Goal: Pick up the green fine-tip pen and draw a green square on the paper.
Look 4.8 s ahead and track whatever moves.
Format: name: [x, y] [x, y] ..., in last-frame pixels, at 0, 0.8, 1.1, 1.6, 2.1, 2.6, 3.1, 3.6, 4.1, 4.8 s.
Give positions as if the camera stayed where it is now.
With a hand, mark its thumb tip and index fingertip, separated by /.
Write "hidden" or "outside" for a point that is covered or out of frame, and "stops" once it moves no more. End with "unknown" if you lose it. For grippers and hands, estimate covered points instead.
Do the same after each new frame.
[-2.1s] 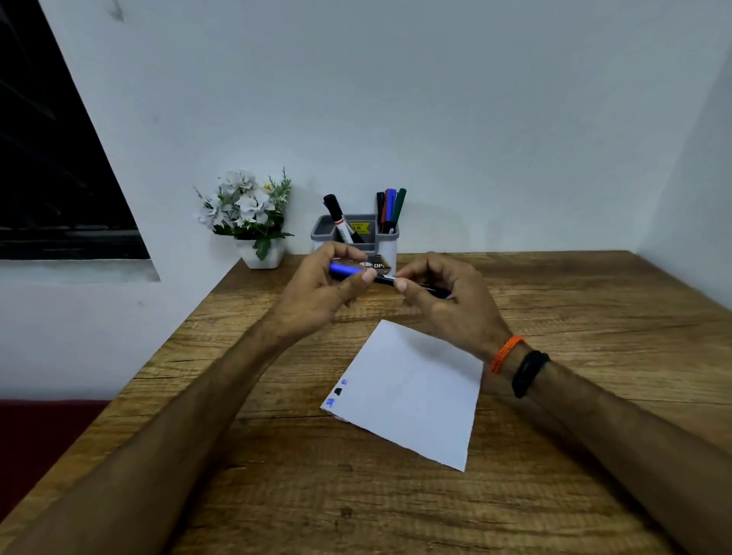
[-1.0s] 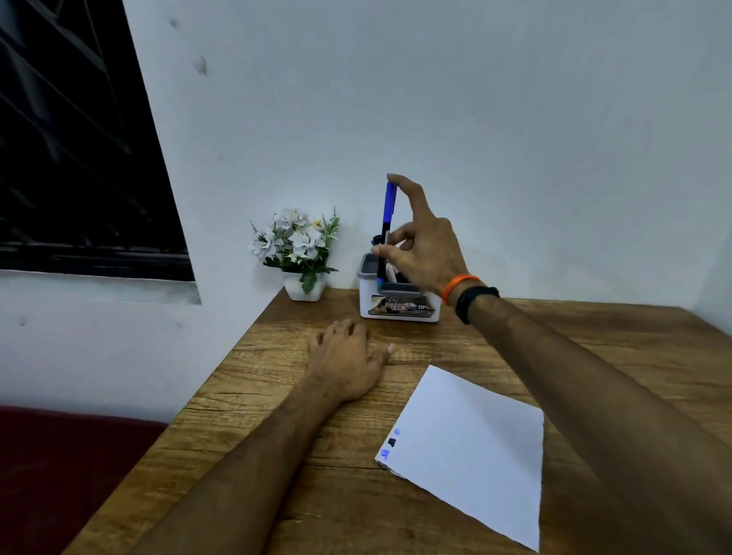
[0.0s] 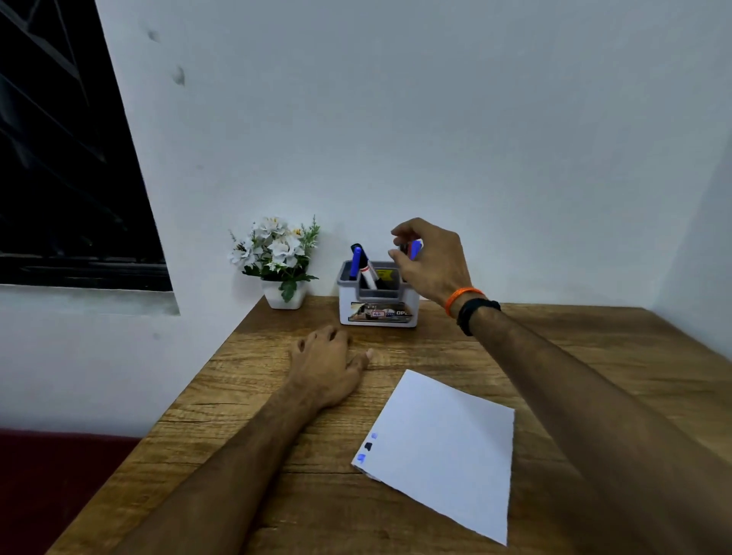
green fine-tip pen: [423, 263] [421, 264] [429, 223] [416, 329] [436, 321] [437, 343] [443, 339] [440, 348] [447, 371] [438, 385]
green pen cap: [426, 253] [424, 252] [446, 195] [391, 312] [393, 334] [394, 357] [394, 354] [364, 364] stops
left hand: [371, 347]/[350, 334] [391, 354]/[378, 336] [390, 354]/[378, 336] [400, 305]/[401, 307] [410, 329]/[407, 332] [420, 353]/[421, 363] [432, 345]/[426, 355] [412, 381]/[397, 364] [383, 384]/[396, 366] [394, 400]/[397, 368]
right hand: [391, 252]/[395, 235] [411, 266]/[422, 274] [428, 214]/[432, 224] [408, 328]/[408, 333] [437, 307]/[440, 318] [412, 335]/[424, 349] [418, 328]/[436, 346] [427, 334]/[408, 346] [398, 389]/[389, 389] [394, 408]/[391, 412]

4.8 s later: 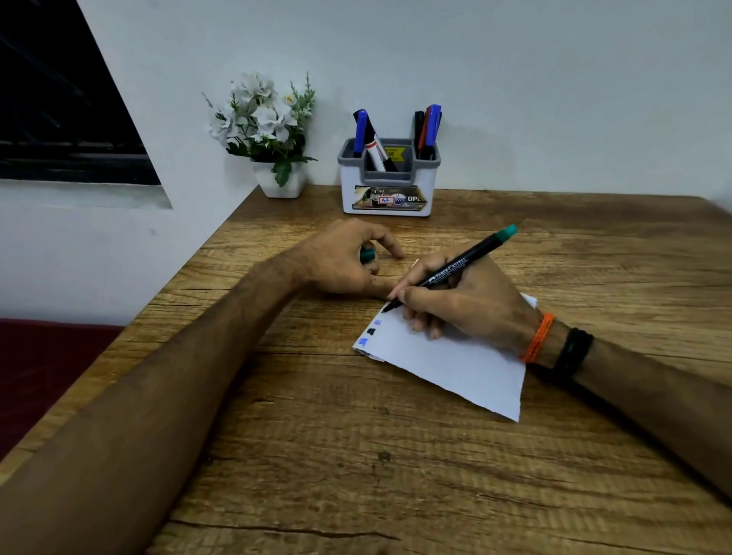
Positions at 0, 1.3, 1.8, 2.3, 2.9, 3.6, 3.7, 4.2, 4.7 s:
green fine-tip pen: [451, 269] [451, 271] [450, 271] [453, 268] [449, 271] [453, 264] [460, 257] [493, 220] [462, 226]
green pen cap: [367, 253] [368, 255] [367, 254] [368, 254] [367, 253] [367, 254] [367, 254] [372, 229] [386, 226]
left hand: [400, 288]/[405, 256] [399, 289]/[404, 256] [399, 290]/[404, 257] [402, 290]/[404, 256] [396, 289]/[403, 256] [394, 289]/[403, 258] [401, 289]/[404, 260] [389, 238]/[405, 232] [407, 237]/[409, 226]
right hand: [399, 294]/[395, 298] [400, 299]/[395, 300] [400, 297]/[397, 300] [402, 296]/[399, 299] [399, 297]/[394, 299] [399, 287]/[395, 292] [407, 277]/[400, 281] [466, 210]/[431, 215] [444, 214]/[434, 220]

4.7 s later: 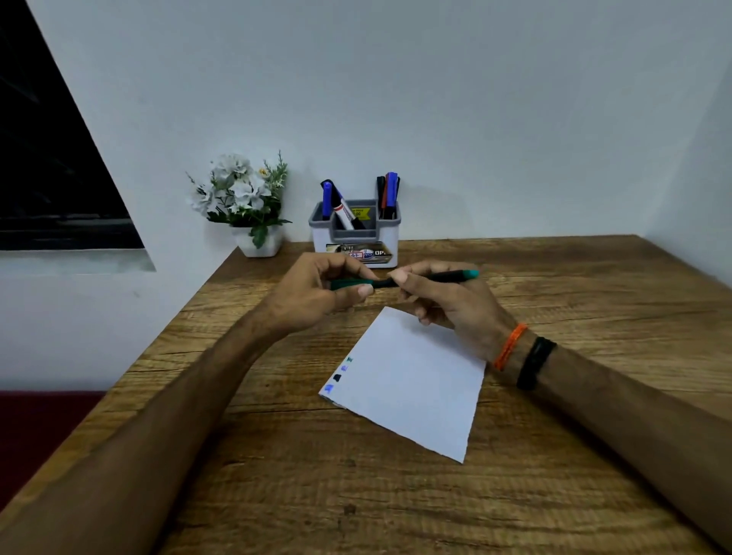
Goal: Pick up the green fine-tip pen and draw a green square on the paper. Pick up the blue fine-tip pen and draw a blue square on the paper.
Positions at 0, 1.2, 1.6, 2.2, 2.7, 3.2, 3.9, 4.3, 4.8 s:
green fine-tip pen: [417, 279] [394, 273] [382, 263] [387, 253] [348, 168] [321, 186] [324, 202] stops
green pen cap: [351, 283] [348, 270] [360, 224] [380, 207] [354, 131] [321, 164] [324, 193] stops
blue pen cap: [391, 189] [391, 189] [391, 189] [391, 189] [391, 189] [391, 189] [391, 189] [392, 189] [389, 150]
left hand: [369, 292]/[372, 281] [368, 265]/[366, 272] [376, 250]/[349, 222] [372, 251]/[348, 232] [340, 289]/[322, 278] [339, 289]/[321, 277] [345, 290]/[331, 276] [354, 291]/[342, 276] [357, 281]/[342, 271]
right hand: [398, 271]/[392, 276] [400, 275]/[397, 268] [385, 288]/[385, 197] [370, 262]/[378, 174] [336, 169]/[358, 105] [312, 187]/[317, 155] [397, 202]/[403, 194] [382, 201]/[398, 204] [392, 175]/[392, 182]

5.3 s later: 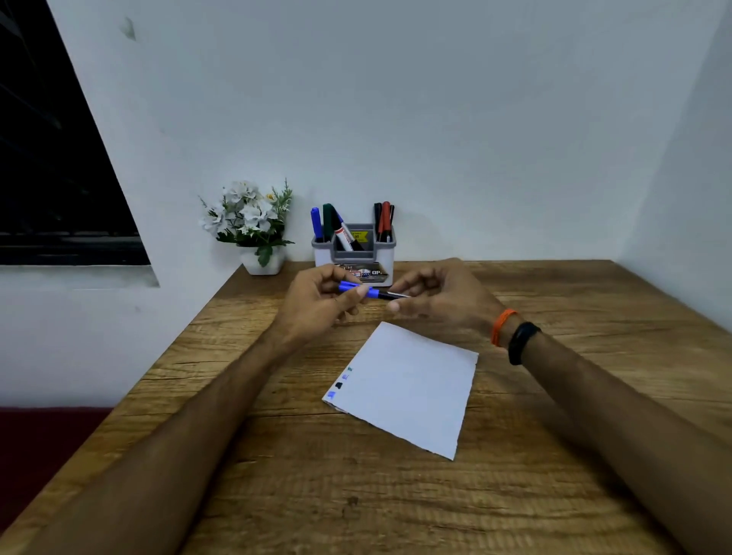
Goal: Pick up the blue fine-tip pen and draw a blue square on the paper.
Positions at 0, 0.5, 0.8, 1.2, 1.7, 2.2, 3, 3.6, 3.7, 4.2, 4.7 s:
blue fine-tip pen: [395, 295] [399, 296] [402, 299] [406, 293] [412, 305] [401, 324] stops
blue pen cap: [358, 289] [355, 310] [357, 312] [353, 309] [336, 323] stops
left hand: [365, 292]/[358, 286] [388, 301]/[386, 313] [388, 301]/[391, 317] [396, 301]/[393, 307] [375, 339]/[368, 322] [362, 344]/[367, 323] stops
right hand: [389, 307]/[394, 294] [386, 277]/[383, 296] [382, 291]/[391, 308] [390, 282]/[388, 286] [372, 318]/[369, 321] [366, 344]/[363, 349] stops

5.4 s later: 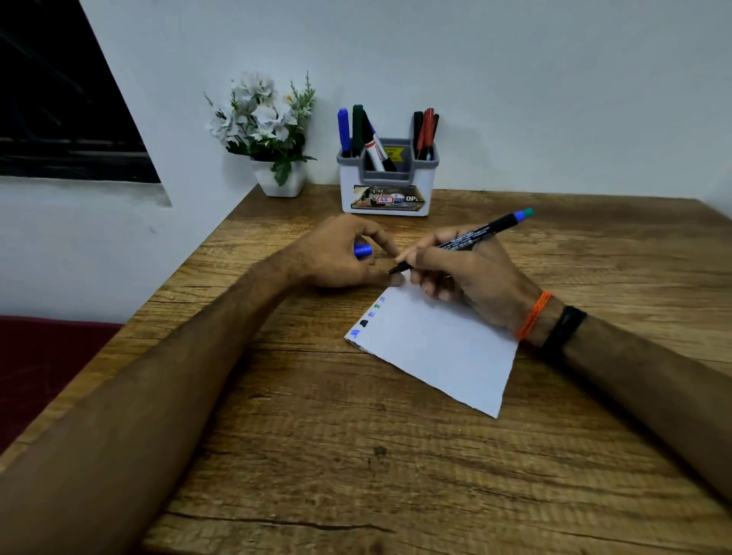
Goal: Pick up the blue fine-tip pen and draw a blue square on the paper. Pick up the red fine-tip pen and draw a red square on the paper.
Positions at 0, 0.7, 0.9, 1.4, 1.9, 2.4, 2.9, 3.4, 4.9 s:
blue fine-tip pen: [462, 240] [477, 210] [462, 215] [427, 220] [426, 221] [414, 198] [423, 195] [381, 95] [357, 130]
blue pen cap: [363, 251] [380, 221] [384, 221] [378, 213] [391, 214] [393, 153] [425, 148] [392, 47] [358, 125]
left hand: [401, 276]/[400, 253] [396, 229]/[400, 218] [402, 228]/[404, 219] [394, 189]/[396, 218] [403, 183]/[392, 223] [406, 189]/[377, 151] [411, 181]/[380, 166] [379, 237]/[355, 220] [377, 236]/[354, 222]
right hand: [408, 255]/[399, 262] [444, 204]/[440, 210] [434, 206]/[423, 212] [432, 224]/[425, 214] [426, 226]/[425, 222] [410, 224]/[417, 200] [409, 205]/[427, 102] [377, 109]/[396, 6] [378, 178]/[372, 167]

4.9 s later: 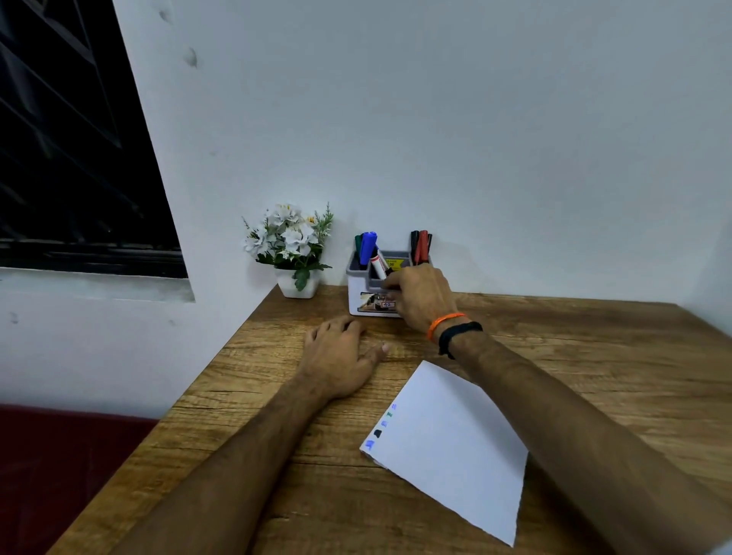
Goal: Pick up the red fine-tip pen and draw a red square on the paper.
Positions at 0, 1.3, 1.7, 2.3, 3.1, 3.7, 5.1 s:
red fine-tip pen: [423, 247] [433, 236] [443, 349] [442, 323] [450, 332] [467, 353] [457, 371]
red pen cap: [423, 244] [439, 197] [404, 324] [401, 333] [396, 346] [372, 350] [375, 356]
left hand: [387, 342]/[364, 325] [387, 340]/[365, 321] [409, 322]/[407, 315] [422, 336]/[419, 351] [444, 341]/[441, 352] [409, 365]/[401, 356] [413, 383]/[403, 359]
right hand: [387, 288]/[381, 277] [436, 215]/[434, 223] [421, 329]/[420, 345] [425, 316]/[428, 332] [424, 318]/[440, 336] [423, 366]/[415, 371] [415, 389]/[410, 390]

